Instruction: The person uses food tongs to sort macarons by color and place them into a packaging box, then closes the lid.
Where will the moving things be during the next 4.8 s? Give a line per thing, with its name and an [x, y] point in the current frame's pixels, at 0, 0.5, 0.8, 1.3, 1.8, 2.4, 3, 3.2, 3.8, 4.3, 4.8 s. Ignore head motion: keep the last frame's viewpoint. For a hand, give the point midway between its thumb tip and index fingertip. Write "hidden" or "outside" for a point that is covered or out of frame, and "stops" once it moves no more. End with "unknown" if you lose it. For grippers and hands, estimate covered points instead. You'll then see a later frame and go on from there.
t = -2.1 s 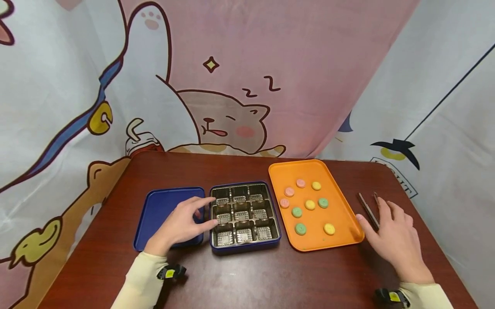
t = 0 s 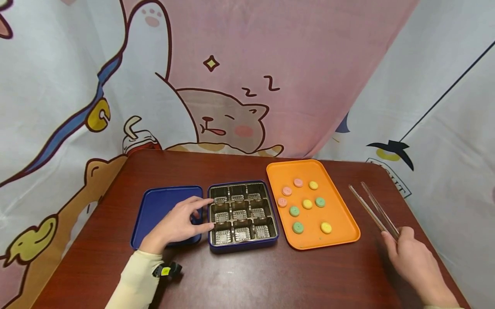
metal food tongs: [382, 221] [360, 221] [352, 222] [348, 223] [349, 225] [348, 224] [348, 225] [349, 224] [332, 221] [315, 220] [287, 225]
green macaron: [320, 202] [320, 202] [320, 202] [320, 202] [319, 202] [319, 202] [320, 202] [322, 200] [302, 195] [285, 197] [256, 208]
right hand: [400, 237] [382, 234] [373, 237] [368, 239] [367, 239] [366, 239] [367, 240] [369, 239] [354, 237] [338, 238] [311, 241]

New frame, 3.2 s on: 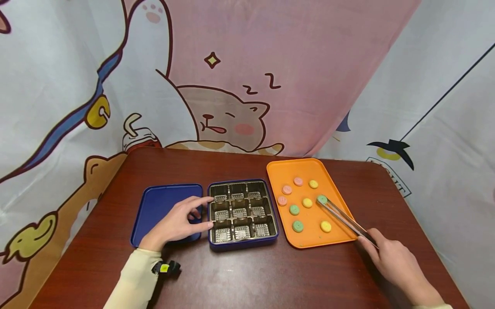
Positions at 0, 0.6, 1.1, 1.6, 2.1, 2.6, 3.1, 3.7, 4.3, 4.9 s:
metal food tongs: [351, 223] [335, 220] [318, 219] [290, 225] [271, 235] [259, 240] [265, 238] [278, 233] [307, 223] [324, 221]
green macaron: [322, 199] [303, 194] [285, 195] [256, 206] [236, 221] [221, 236] stops
right hand: [369, 238] [353, 236] [338, 237] [311, 240] [296, 251] [286, 253] [290, 253] [298, 244] [327, 236] [341, 234]

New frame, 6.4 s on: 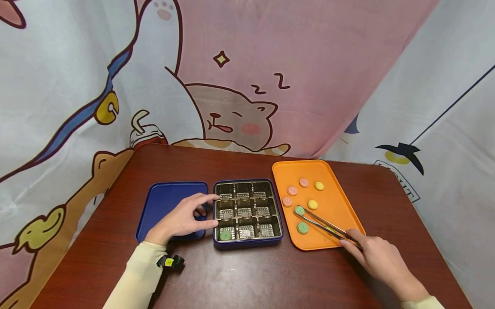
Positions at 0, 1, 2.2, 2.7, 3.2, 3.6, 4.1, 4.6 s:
metal food tongs: [331, 229] [333, 227] [324, 221] [304, 220] [278, 219] [264, 220] [260, 218] [267, 220]
green macaron: [299, 210] [301, 207] [291, 200] [270, 202] [244, 205] [231, 208] [226, 215] [226, 215]
right hand: [350, 244] [352, 243] [345, 238] [325, 235] [299, 232] [286, 231] [284, 231] [290, 233]

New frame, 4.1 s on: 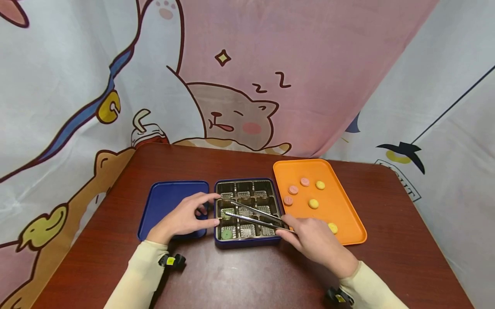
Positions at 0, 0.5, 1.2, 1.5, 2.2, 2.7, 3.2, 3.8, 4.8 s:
metal food tongs: [261, 217] [268, 219] [287, 216] [301, 216] [324, 222] [332, 228] [336, 232] [336, 239] [337, 241]
right hand: [285, 230] [291, 232] [309, 231] [321, 231] [344, 239] [351, 243] [356, 248] [359, 256] [359, 259]

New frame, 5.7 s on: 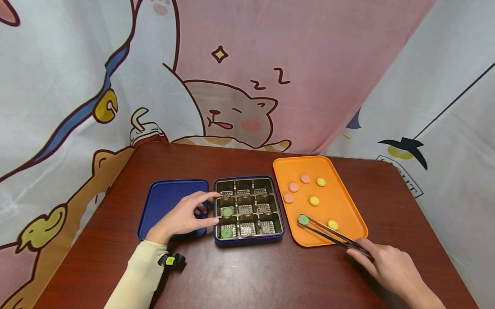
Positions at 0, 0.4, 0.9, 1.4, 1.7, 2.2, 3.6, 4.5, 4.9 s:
metal food tongs: [337, 237] [336, 234] [332, 228] [323, 221] [317, 217] [303, 214] [260, 198] [262, 196] [282, 200]
green macaron: [303, 220] [302, 216] [298, 210] [289, 202] [284, 200] [269, 198] [231, 188] [225, 195] [225, 195]
right hand: [359, 255] [359, 251] [355, 245] [345, 237] [338, 233] [325, 229] [286, 212] [287, 210] [304, 213]

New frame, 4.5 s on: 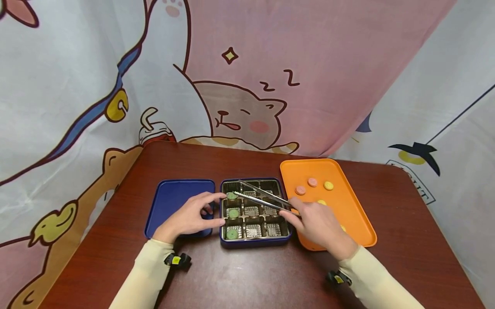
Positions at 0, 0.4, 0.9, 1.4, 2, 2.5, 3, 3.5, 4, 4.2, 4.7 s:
metal food tongs: [268, 198] [289, 202] [317, 206] [328, 212] [326, 216] [326, 217] [325, 216] [325, 215] [326, 215] [327, 213] [328, 209]
pink macaron: [295, 201] [295, 201] [295, 201] [295, 201] [295, 201] [295, 201] [296, 199] [296, 199] [297, 197] [298, 196] [297, 190]
right hand: [294, 213] [311, 216] [339, 222] [350, 228] [349, 232] [349, 233] [347, 231] [346, 231] [348, 231] [349, 230] [349, 226]

